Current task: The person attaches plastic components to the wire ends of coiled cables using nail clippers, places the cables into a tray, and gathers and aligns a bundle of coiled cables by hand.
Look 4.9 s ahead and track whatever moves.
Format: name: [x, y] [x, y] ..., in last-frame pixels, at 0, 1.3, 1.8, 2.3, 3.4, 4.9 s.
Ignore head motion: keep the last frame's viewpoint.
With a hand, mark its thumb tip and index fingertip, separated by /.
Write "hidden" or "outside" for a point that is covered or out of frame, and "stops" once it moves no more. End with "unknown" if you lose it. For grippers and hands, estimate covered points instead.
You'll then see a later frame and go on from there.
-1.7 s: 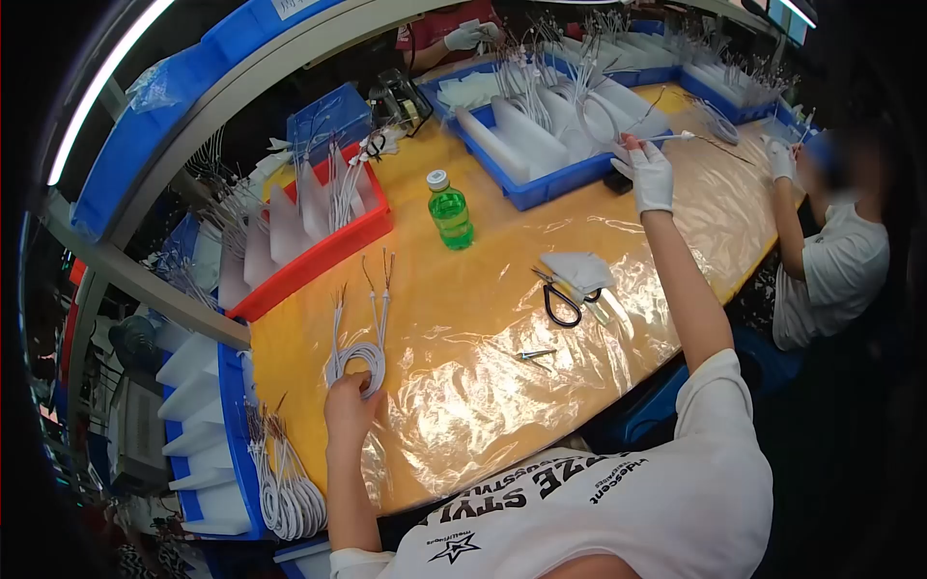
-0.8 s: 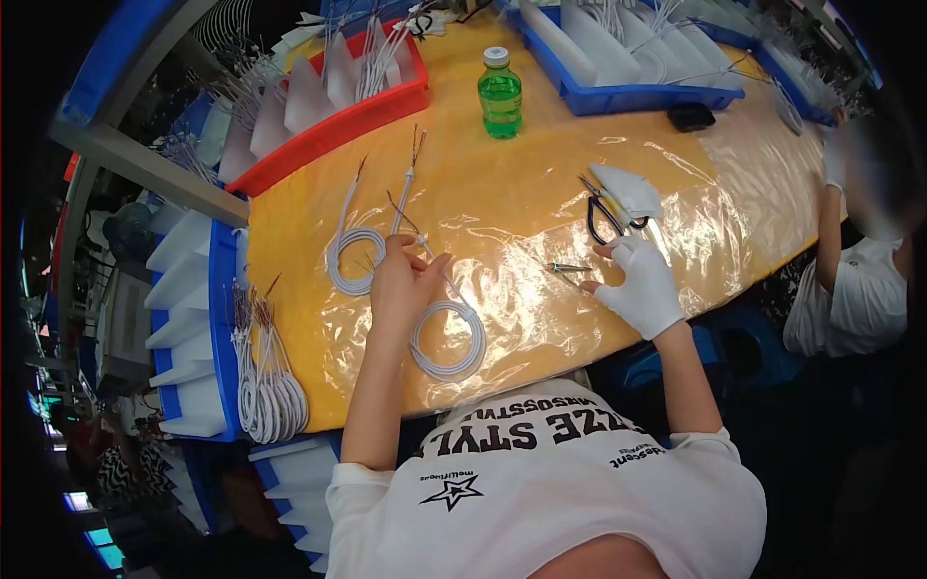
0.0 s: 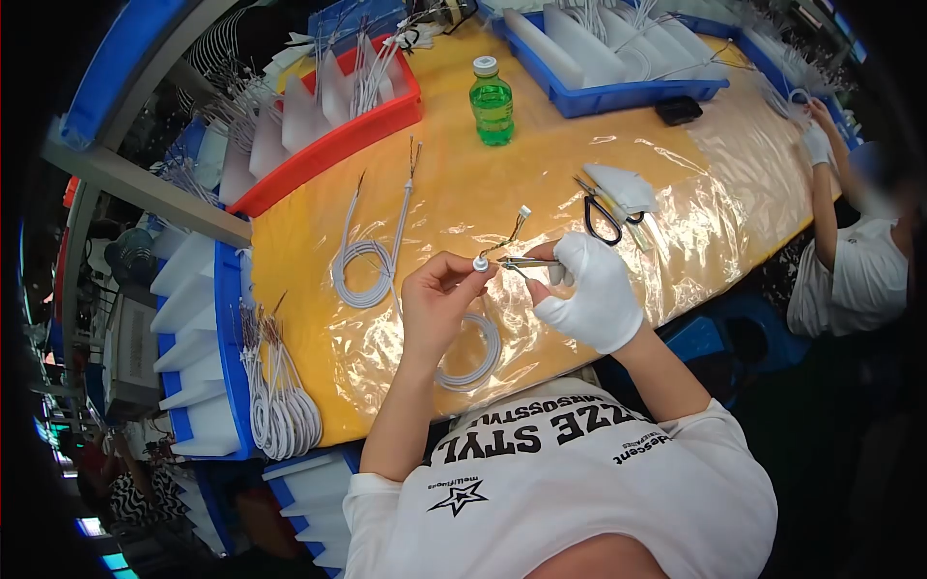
coiled white cable: [466, 350] [471, 344] [485, 330] [566, 351] [538, 348] [639, 249]
metal nail clippers: [527, 263] [556, 262] stops
left hand: [484, 271]/[481, 268] [479, 288]/[481, 284] [481, 288]/[478, 275] [443, 254]/[445, 229] [475, 272]/[460, 269] [449, 285]/[439, 274]
right hand: [539, 281]/[543, 253] [567, 273]/[570, 253] [508, 297]/[506, 292] [537, 282]/[533, 303] [524, 333]/[535, 327] [577, 252]/[588, 257]

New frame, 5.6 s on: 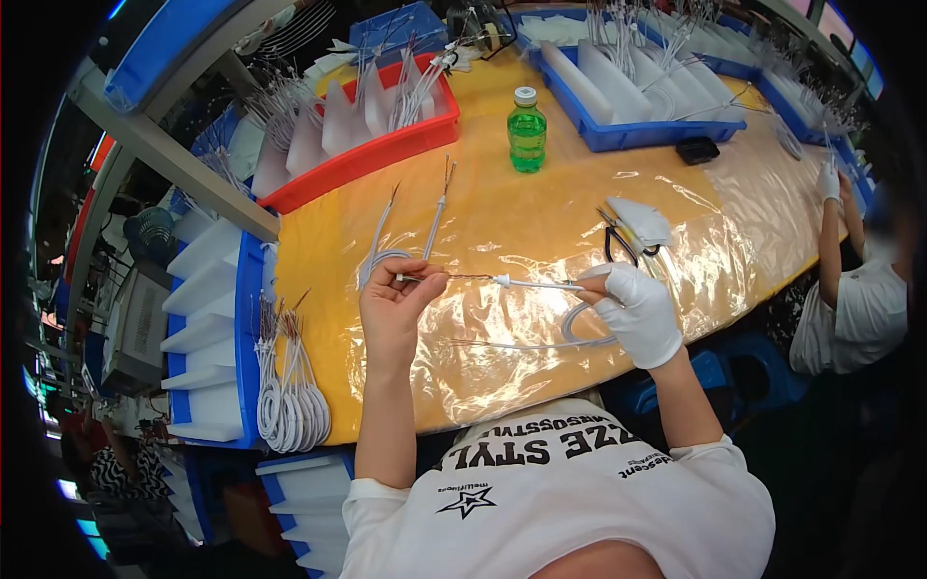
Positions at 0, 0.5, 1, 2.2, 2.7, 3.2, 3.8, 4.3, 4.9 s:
coiled white cable: [591, 323] [584, 324] [583, 335] [524, 296] [623, 147] [654, 102] stops
coiled white cable: [385, 272] [385, 272] [385, 272] [385, 272] [385, 272] [389, 278] [495, 356] stops
left hand: [437, 280]/[423, 261] [413, 260]/[407, 241] [468, 274]/[474, 267] [536, 331]/[520, 297] [463, 302]/[445, 272] [409, 297]/[400, 274] [511, 347]/[490, 335] [531, 287]/[519, 267] [544, 282]/[546, 279]
right hand: [587, 296]/[590, 287] [588, 306]/[588, 297] [584, 303]/[588, 298] [585, 261]/[571, 257] [653, 163]/[650, 163] [677, 112]/[682, 109] [593, 303]/[600, 284] [588, 304]/[596, 282] [587, 293]/[596, 283]

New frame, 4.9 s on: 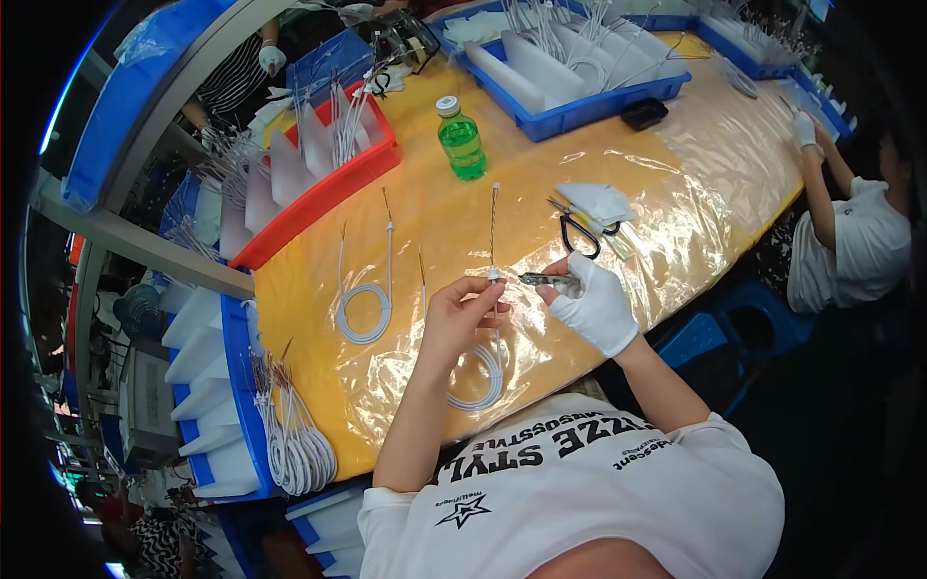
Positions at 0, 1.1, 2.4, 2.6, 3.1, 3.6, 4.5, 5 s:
coiled white cable: [472, 376] [464, 385] [579, 345] [583, 365] [536, 391] [543, 377] [564, 237] [606, 220]
metal nail clippers: [545, 279] [523, 304] [543, 288] stops
left hand: [497, 290]/[501, 286] [483, 307]/[479, 305] [404, 305]/[397, 280] [439, 283]/[441, 260] [459, 293]/[449, 282] [458, 295]/[448, 284] [438, 309]/[418, 282] [442, 314]/[427, 291]
right hand: [542, 292]/[551, 279] [525, 317]/[534, 297] [519, 290]/[514, 317] [518, 309]/[515, 338] [492, 341]/[502, 332] [504, 334]/[511, 325] [535, 286]/[545, 278] [547, 282]/[551, 282]

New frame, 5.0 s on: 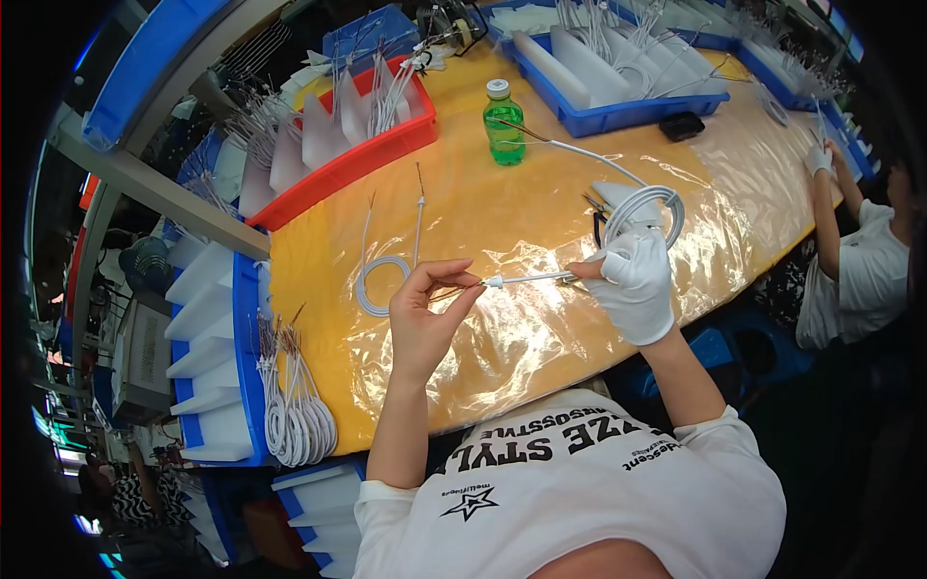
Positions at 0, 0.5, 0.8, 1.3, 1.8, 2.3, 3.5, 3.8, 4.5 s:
coiled white cable: [643, 221] [603, 297] [602, 306] [600, 358] [609, 368] [607, 355] [630, 78] stops
coiled white cable: [384, 287] [384, 287] [384, 287] [384, 287] [384, 287] [384, 287] [442, 372] [432, 372] [464, 340]
left hand: [478, 291]/[466, 266] [423, 280]/[408, 258] [404, 270]/[392, 251] [404, 261]/[394, 246] [428, 257]/[427, 241] [463, 270]/[468, 269] [480, 294]/[460, 276] [461, 287]/[444, 274] [467, 242]/[468, 233]
right hand: [584, 272]/[591, 273] [591, 269]/[591, 253] [585, 279]/[586, 263] [561, 313]/[559, 313] [552, 326]/[550, 329] [574, 284]/[570, 290] [649, 121]/[643, 119] [645, 120]/[639, 118] [639, 124]/[633, 120]

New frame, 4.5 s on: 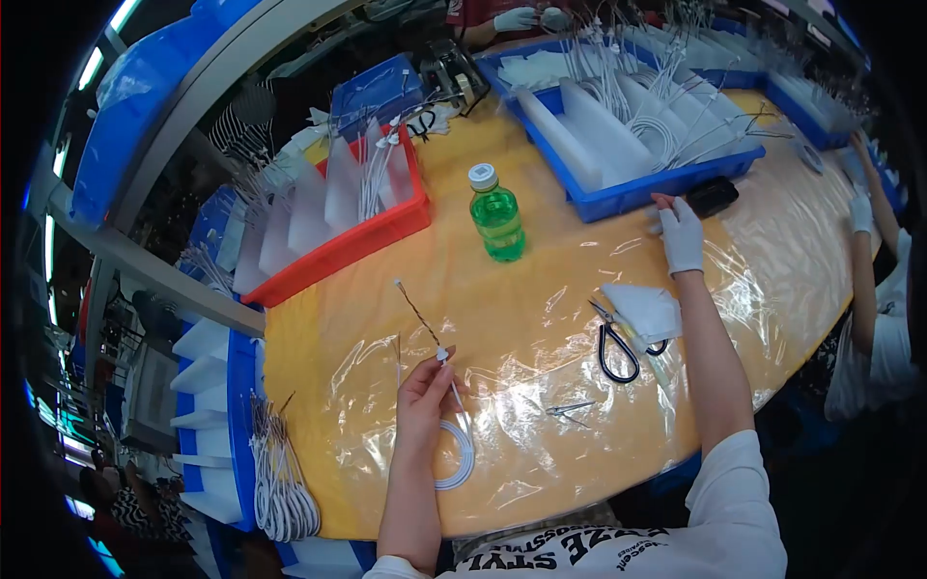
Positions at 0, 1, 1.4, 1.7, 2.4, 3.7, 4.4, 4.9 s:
coiled white cable: [446, 455] [418, 471] [428, 479] [429, 482] [427, 486] [442, 497] [575, 521] outside
metal nail clippers: [568, 410] [558, 410] [543, 417] [544, 432] [532, 439] [577, 442] [572, 451] [569, 458]
left hand: [445, 366]/[449, 351] [452, 383]/[462, 372] [476, 400]/[482, 389] [483, 408]/[491, 395] [500, 425]/[496, 423] [498, 461]/[493, 465] [318, 551]/[336, 545] [471, 461]/[464, 450]
right hand: [662, 202]/[655, 195] [563, 404]/[576, 397] [556, 441]/[552, 428] [554, 446]/[559, 431] [525, 462]/[538, 446] [571, 453]/[576, 437] [555, 442]/[544, 440] [527, 517]/[518, 525]

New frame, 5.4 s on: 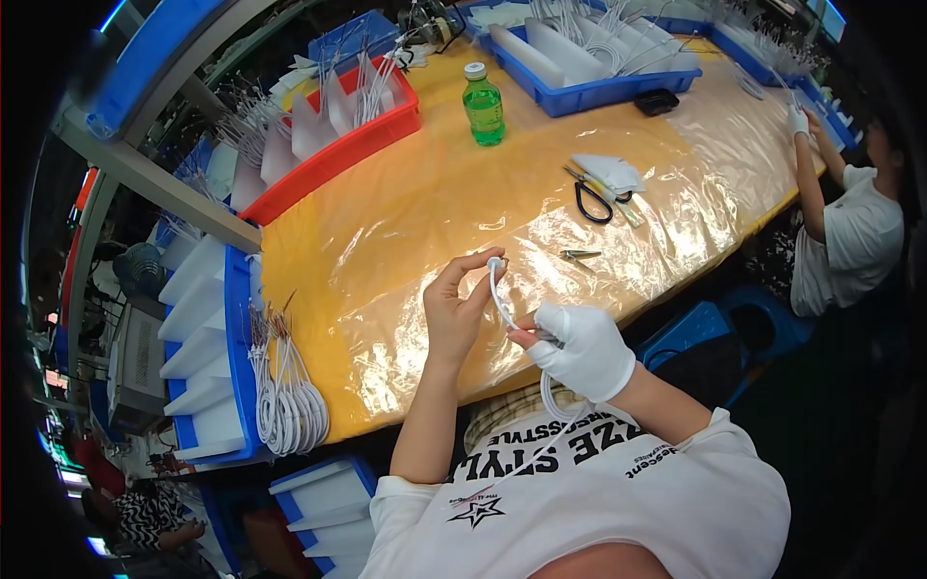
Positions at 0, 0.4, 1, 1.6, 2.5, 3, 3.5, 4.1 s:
coiled white cable: [568, 388] [564, 388] [607, 344] [602, 319] [603, 324] [602, 236] [651, 219] [589, 312]
left hand: [499, 275]/[493, 256] [495, 275]/[485, 268] [480, 274]/[472, 255] [477, 275]/[473, 256] [484, 278]/[479, 258] [464, 281]/[464, 268] [464, 285]/[463, 274] [394, 263]/[383, 246]
right hand: [520, 337]/[531, 329] [518, 342]/[532, 334] [570, 282]/[577, 273] [579, 274]/[586, 265] [579, 272]/[583, 264] [583, 269]/[587, 257] [586, 266]/[590, 261] [581, 275]/[580, 260]

